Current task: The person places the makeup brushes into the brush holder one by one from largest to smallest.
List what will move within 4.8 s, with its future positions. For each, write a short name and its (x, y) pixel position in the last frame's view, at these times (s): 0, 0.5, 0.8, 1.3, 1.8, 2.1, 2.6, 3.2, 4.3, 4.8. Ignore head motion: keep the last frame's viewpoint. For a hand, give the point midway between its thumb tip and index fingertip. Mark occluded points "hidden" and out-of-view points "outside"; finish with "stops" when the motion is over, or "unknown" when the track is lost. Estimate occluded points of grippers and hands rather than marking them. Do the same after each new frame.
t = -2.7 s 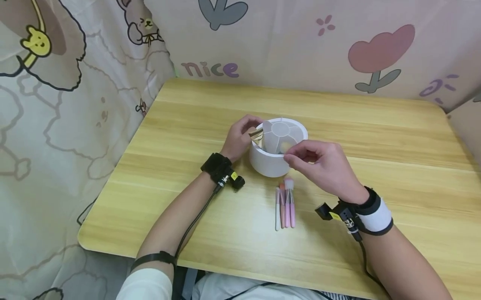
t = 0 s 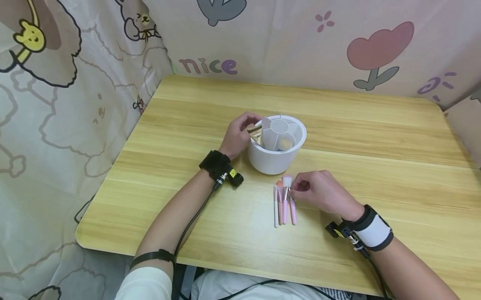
large pink makeup brush: (292, 203) (299, 201) (304, 198) (304, 192) (303, 186) (300, 182) (298, 175) (300, 167) (320, 133) (330, 125)
right hand: (297, 196) (300, 194) (302, 193) (303, 191) (304, 187) (302, 184) (300, 179) (303, 169) (329, 134) (338, 126)

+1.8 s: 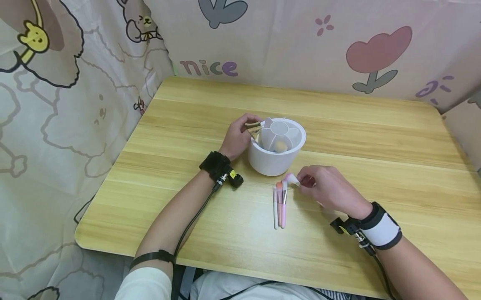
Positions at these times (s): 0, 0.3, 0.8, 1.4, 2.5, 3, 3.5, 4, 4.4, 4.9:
large pink makeup brush: (303, 187) (300, 183) (298, 176) (301, 169) (320, 134) (330, 127) (330, 126) (328, 126) (323, 128) (314, 131)
right hand: (303, 188) (301, 185) (300, 180) (303, 170) (329, 136) (338, 128) (338, 127) (335, 127) (330, 128) (322, 131)

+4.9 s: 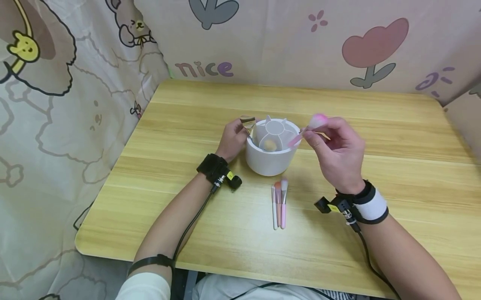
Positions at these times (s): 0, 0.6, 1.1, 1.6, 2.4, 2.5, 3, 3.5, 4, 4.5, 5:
large pink makeup brush: (306, 130) (300, 133) (297, 135) (295, 136) (294, 137) stops
right hand: (315, 130) (309, 134) (306, 136) (303, 137) (301, 141) stops

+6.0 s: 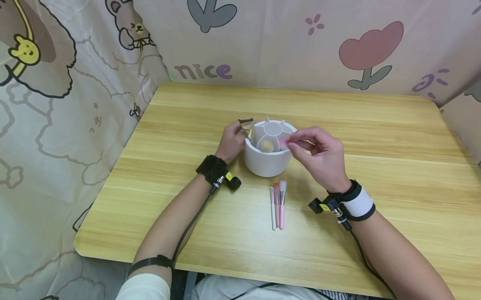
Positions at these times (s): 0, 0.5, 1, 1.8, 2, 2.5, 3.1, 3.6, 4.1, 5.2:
right hand: (297, 143) (299, 143) (300, 147) (292, 170) (290, 178) (285, 185) (292, 191) (294, 195) (293, 197) (289, 199)

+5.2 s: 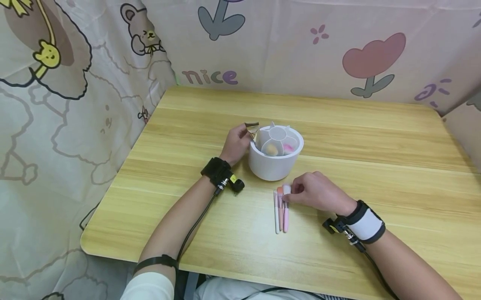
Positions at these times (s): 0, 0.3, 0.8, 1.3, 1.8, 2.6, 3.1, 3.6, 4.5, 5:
medium pink makeup brush: (286, 209) (293, 208) (300, 201) (302, 199) (304, 198) (306, 192) (304, 187) (306, 182) (308, 160) (305, 153)
right hand: (293, 202) (295, 203) (297, 200) (300, 195) (302, 194) (304, 187) (305, 184) (307, 179) (312, 156) (310, 147)

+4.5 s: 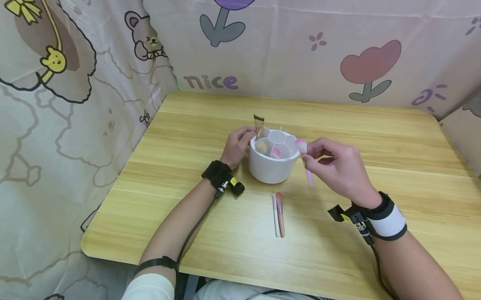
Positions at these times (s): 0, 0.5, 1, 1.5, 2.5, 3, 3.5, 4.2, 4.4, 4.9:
medium pink makeup brush: (306, 163) (303, 156) (301, 148) (304, 143) (310, 133) (307, 135) (307, 135) (297, 143) (295, 144) (292, 145)
right hand: (310, 159) (308, 150) (308, 142) unknown

